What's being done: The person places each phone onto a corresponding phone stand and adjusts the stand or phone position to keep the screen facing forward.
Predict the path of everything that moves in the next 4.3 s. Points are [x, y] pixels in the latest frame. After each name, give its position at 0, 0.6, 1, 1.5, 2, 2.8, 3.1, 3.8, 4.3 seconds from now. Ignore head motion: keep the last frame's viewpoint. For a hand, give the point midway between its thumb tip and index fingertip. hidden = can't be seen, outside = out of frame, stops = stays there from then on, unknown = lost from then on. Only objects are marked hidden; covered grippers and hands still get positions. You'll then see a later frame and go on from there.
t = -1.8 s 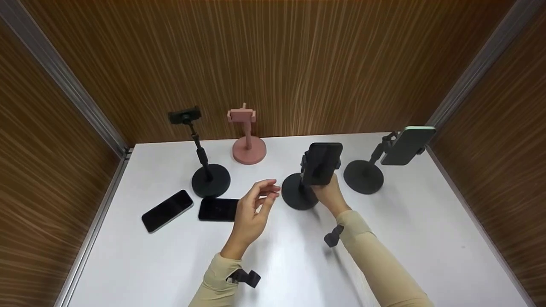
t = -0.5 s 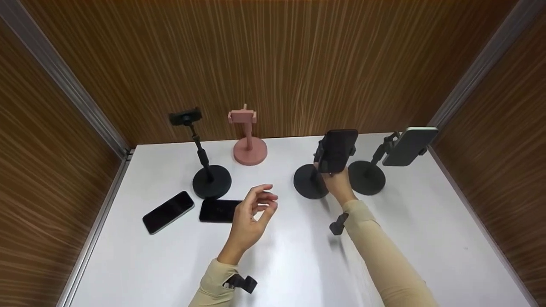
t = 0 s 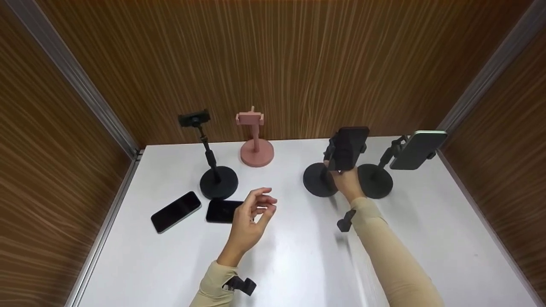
left hand: [280, 197] [276, 199] [273, 200] [273, 200] [272, 199] [268, 197] [261, 190] [258, 177] [259, 172]
right hand: [333, 160] [337, 154] [340, 154] [338, 153] [339, 153] [340, 157] [340, 166] [324, 169] [314, 165]

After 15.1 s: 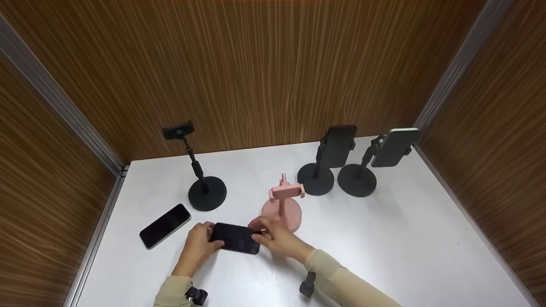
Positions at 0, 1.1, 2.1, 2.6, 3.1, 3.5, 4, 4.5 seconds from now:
black smartphone: hidden [255, 253] [274, 259] [281, 257] [288, 253] [290, 250] [289, 238] [292, 233]

